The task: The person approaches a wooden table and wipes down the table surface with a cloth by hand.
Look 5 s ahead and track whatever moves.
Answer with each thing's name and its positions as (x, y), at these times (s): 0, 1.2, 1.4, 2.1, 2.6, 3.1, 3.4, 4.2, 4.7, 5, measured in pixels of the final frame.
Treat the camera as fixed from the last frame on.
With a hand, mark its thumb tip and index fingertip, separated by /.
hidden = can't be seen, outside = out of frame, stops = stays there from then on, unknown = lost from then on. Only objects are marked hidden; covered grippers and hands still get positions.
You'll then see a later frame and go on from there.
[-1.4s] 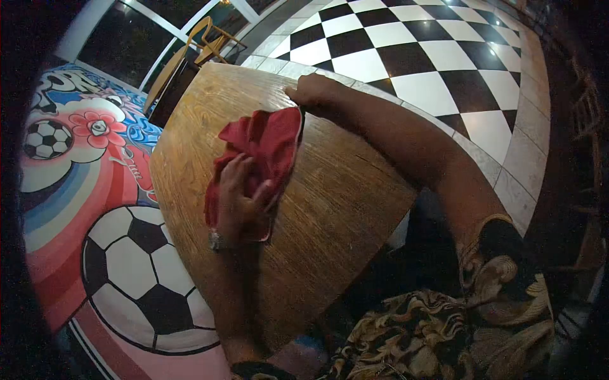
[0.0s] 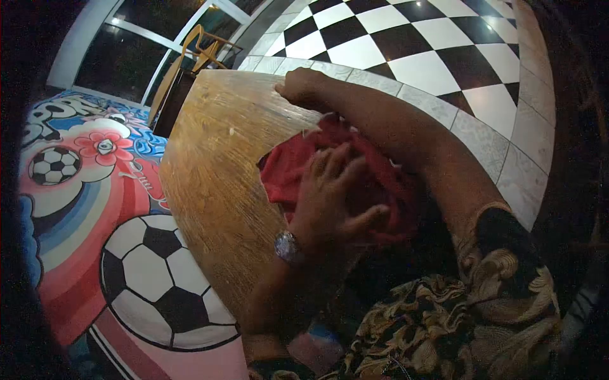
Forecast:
red cleaning cloth: (338, 180) (333, 184) (287, 169) (298, 176) (257, 173) (315, 188) (344, 198) (263, 189) (246, 177) (242, 193)
left hand: (379, 210)/(362, 160) (353, 209)/(338, 162) (280, 171)/(265, 147) (332, 197)/(309, 153) (256, 172)/(237, 151) (359, 217)/(337, 168) (383, 254)/(387, 198) (281, 192)/(263, 164) (260, 179)/(231, 160) (271, 178)/(243, 161)

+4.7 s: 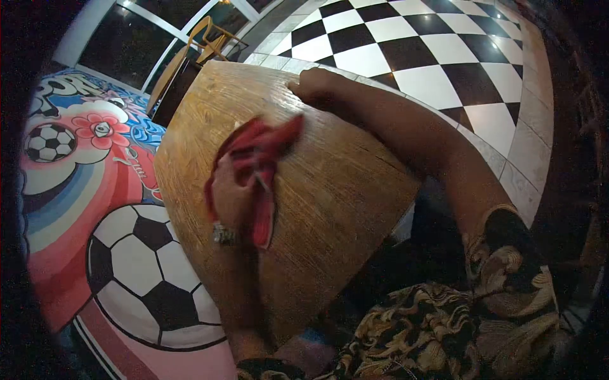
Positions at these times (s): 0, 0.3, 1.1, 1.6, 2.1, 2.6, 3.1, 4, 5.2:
red cleaning cloth: (249, 173) (244, 189) (203, 191) (324, 179) (226, 178) (297, 178) (324, 194) (274, 109) (278, 136)
left hand: (264, 176)/(235, 154) (276, 176)/(248, 156) (221, 193)/(213, 176) (369, 229)/(345, 163) (237, 180)/(219, 162) (350, 209)/(313, 163) (377, 235)/(347, 185) (405, 297)/(402, 289) (386, 303)/(395, 287)
right hand: (285, 85)/(305, 88) (285, 86)/(306, 88) (286, 85)/(306, 88) (286, 87)/(302, 88) (288, 85)/(305, 88) (292, 89)/(300, 87) (275, 97)/(285, 79) (265, 174)/(251, 143) (263, 169)/(249, 143)

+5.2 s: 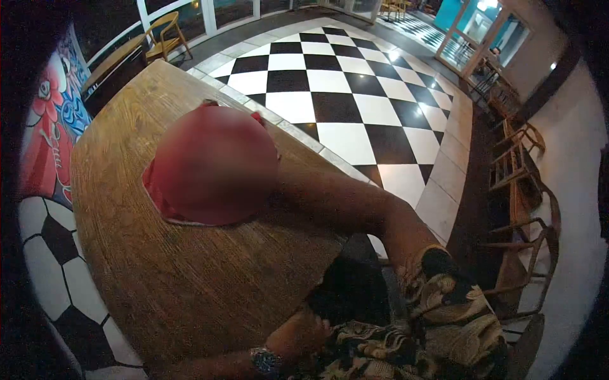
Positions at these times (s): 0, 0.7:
red cleaning cloth: (211, 164) (191, 239)
left hand: (312, 342)/(317, 327) (311, 355)/(308, 343)
right hand: (190, 197)/(180, 165) (201, 292)/(167, 270)

